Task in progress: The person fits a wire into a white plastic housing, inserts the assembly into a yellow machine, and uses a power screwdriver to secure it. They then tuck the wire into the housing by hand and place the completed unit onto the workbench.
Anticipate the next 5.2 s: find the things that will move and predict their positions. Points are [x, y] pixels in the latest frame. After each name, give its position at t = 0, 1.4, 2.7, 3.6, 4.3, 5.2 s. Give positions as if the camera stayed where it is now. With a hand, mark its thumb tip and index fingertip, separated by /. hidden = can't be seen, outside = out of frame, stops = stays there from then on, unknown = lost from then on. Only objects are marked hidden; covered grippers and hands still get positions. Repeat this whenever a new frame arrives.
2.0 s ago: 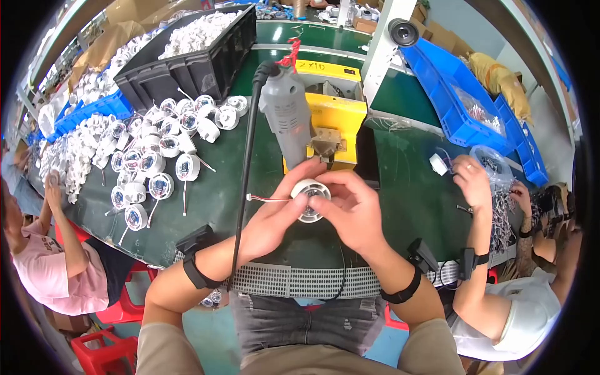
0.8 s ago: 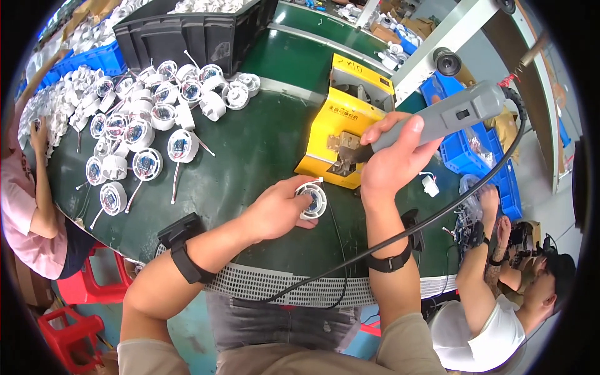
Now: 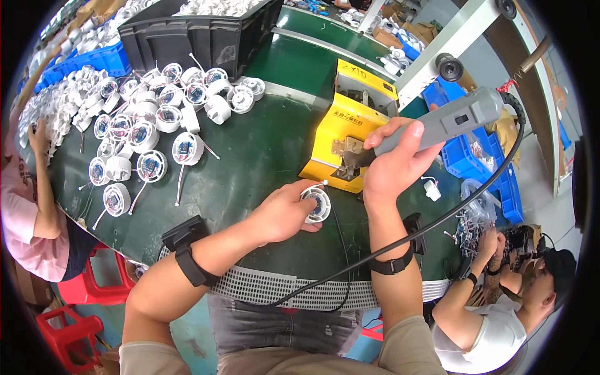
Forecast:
grey power screwdriver: [431, 128] [400, 165] [325, 116] stops
white round housing with wire: [315, 204] [316, 199] [194, 102] stops
white round housing with wire: [431, 189] [431, 189] [316, 215] [295, 202] [298, 204] [306, 208]
left hand: [315, 202]/[323, 192] [318, 197]/[328, 193] [337, 224]/[346, 199] [315, 175]/[331, 194] [318, 177]/[326, 191] [317, 189]/[332, 192]
right hand: [419, 122]/[430, 104] [368, 175]/[377, 141] [354, 208]/[341, 194] [347, 209]/[339, 201] [327, 228]/[331, 229] [357, 220]/[361, 208]

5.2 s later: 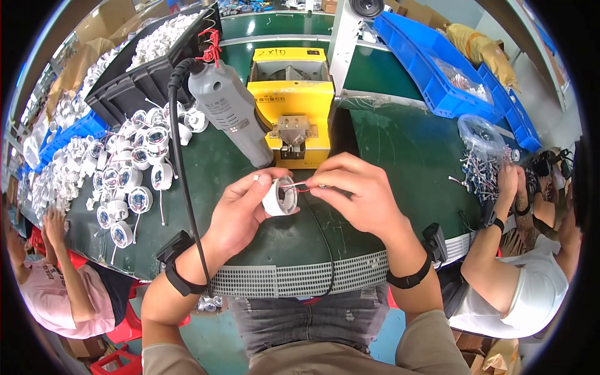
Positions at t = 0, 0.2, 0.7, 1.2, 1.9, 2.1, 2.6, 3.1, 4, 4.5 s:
grey power screwdriver: [230, 111] [230, 111] [230, 111] [230, 111] [316, 58] [325, 61] [310, 63] [313, 65] [293, 121] [296, 127]
left hand: [263, 175]/[286, 174] [265, 184]/[285, 176] [273, 196]/[296, 169] [298, 206]/[299, 172] [289, 191]/[295, 178] [285, 190]/[291, 178] [282, 188]/[287, 177] [282, 187]/[289, 177] [280, 183]/[291, 177] [280, 182]/[291, 177]
right hand: [318, 195]/[314, 181] [311, 201]/[307, 187] [292, 211]/[295, 198] [298, 196]/[296, 177] [332, 61]/[333, 49] [343, 61]/[340, 53] [322, 67]/[324, 51] [322, 70]/[330, 48] [305, 138]/[311, 92] [307, 143]/[312, 98]

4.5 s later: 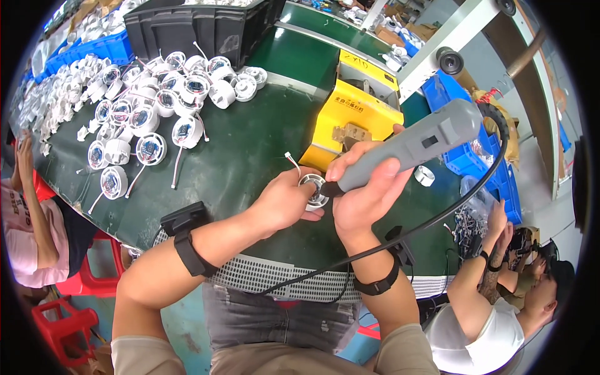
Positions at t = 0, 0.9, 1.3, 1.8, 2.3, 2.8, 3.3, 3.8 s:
grey power screwdriver: [407, 150] [419, 168] [421, 166] [416, 163] [427, 156] [496, 134] [434, 114] [437, 118]
right hand: [398, 165]/[397, 124] [431, 183]/[418, 131] [432, 182]/[419, 131] [424, 179]/[413, 131] [440, 169]/[430, 120] [503, 139]/[489, 105] [444, 126]/[422, 92] [442, 127]/[420, 93]

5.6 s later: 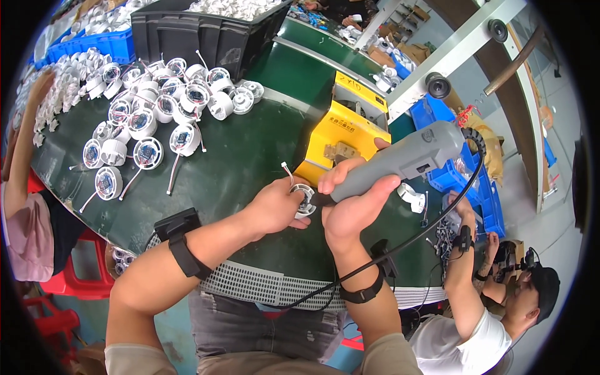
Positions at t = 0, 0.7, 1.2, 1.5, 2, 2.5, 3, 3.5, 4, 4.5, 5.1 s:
grey power screwdriver: [394, 164] [388, 162] [329, 122] stops
white round housing with wire: [302, 200] [304, 198] [215, 105] [245, 115] stops
white round housing with wire: [406, 192] [406, 192] [406, 192] [409, 189] [337, 246] [318, 221] [323, 222] [328, 226] [331, 218] [345, 223] [323, 217]
left hand: [303, 191]/[309, 193] [304, 191]/[311, 191] [217, 101]/[193, 74] [294, 200]/[285, 206] [337, 220]/[340, 218] [307, 180]/[323, 207] [313, 180]/[323, 210] [324, 187]/[333, 202] [318, 185]/[330, 186] [322, 199]/[339, 188] [318, 209]/[327, 195]
right hand: [405, 181]/[375, 140] [396, 181]/[365, 142] [397, 173]/[409, 165] [395, 194]/[407, 187] [360, 228]/[368, 198] [327, 233]/[329, 233] [326, 231]/[334, 235] [336, 227]/[345, 212] [332, 217]/[327, 217] [331, 219]/[343, 206] [338, 188]/[353, 167]

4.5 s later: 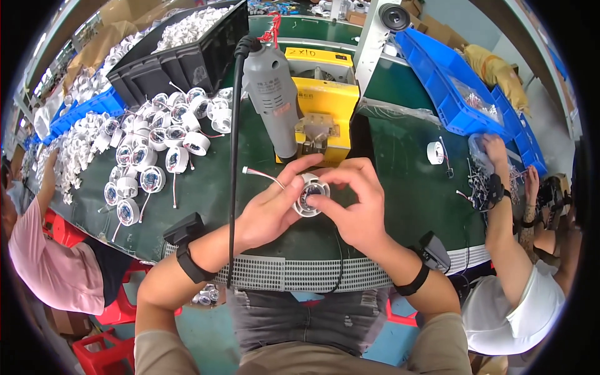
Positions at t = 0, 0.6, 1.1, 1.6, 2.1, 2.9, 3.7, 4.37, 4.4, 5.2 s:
grey power screwdriver: [273, 98] [273, 98] [376, 70] [373, 70] [378, 91] [346, 132] [256, 101] stops
white round housing with wire: [310, 195] [300, 193] [299, 196] [299, 195] [298, 195] [303, 193] hidden hidden hidden hidden
white round housing with wire: [435, 152] [435, 152] [435, 152] [435, 152] [435, 152] [435, 152] [412, 138] [300, 189] [301, 189] [297, 200]
left hand: [297, 176]/[322, 160] [307, 188]/[319, 171] [309, 193]/[320, 185] [306, 194]/[318, 183] [306, 191]/[316, 180] [307, 188]/[320, 181] [259, 197]/[247, 203] [308, 208]/[311, 179] [307, 206]/[310, 178] [294, 175]/[315, 180]
right hand: [321, 195]/[327, 177] [315, 161]/[324, 135] [348, 72]/[368, 52] [348, 71]/[362, 57] [355, 97]/[362, 79] [320, 152]/[330, 120] [405, 139]/[415, 138] [327, 188]/[318, 190] [326, 188]/[318, 191] [314, 204]/[318, 200]

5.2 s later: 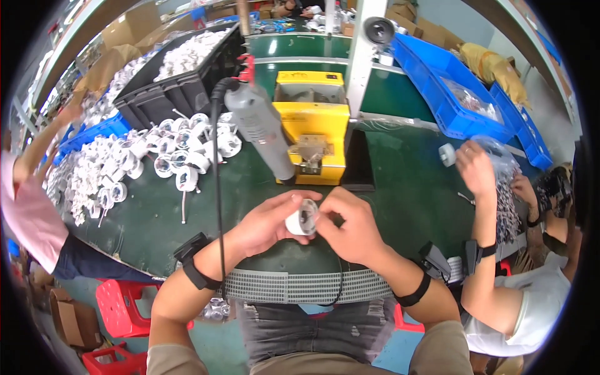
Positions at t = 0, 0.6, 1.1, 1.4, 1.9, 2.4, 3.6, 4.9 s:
grey power screwdriver: [260, 128] [260, 128] [260, 128] [260, 128] [271, 128] [345, 93] [347, 92] [315, 149]
white round housing with wire: [303, 217] [304, 212] [311, 214] [308, 211] [304, 216] [308, 216] [309, 215] [299, 204]
left hand: [298, 194]/[319, 197] [299, 201]/[319, 185] [303, 206]/[323, 187] [300, 207]/[320, 178] [311, 207]/[320, 199] [315, 208]/[323, 203] [317, 208]/[325, 204] [309, 194]/[319, 193]
right hand: [318, 221]/[323, 217] [328, 208]/[318, 198] [320, 218]/[324, 207] [318, 208]/[327, 187] [279, 179]/[304, 123] [336, 102]/[355, 78] [343, 97]/[357, 78] [313, 166]/[324, 137]

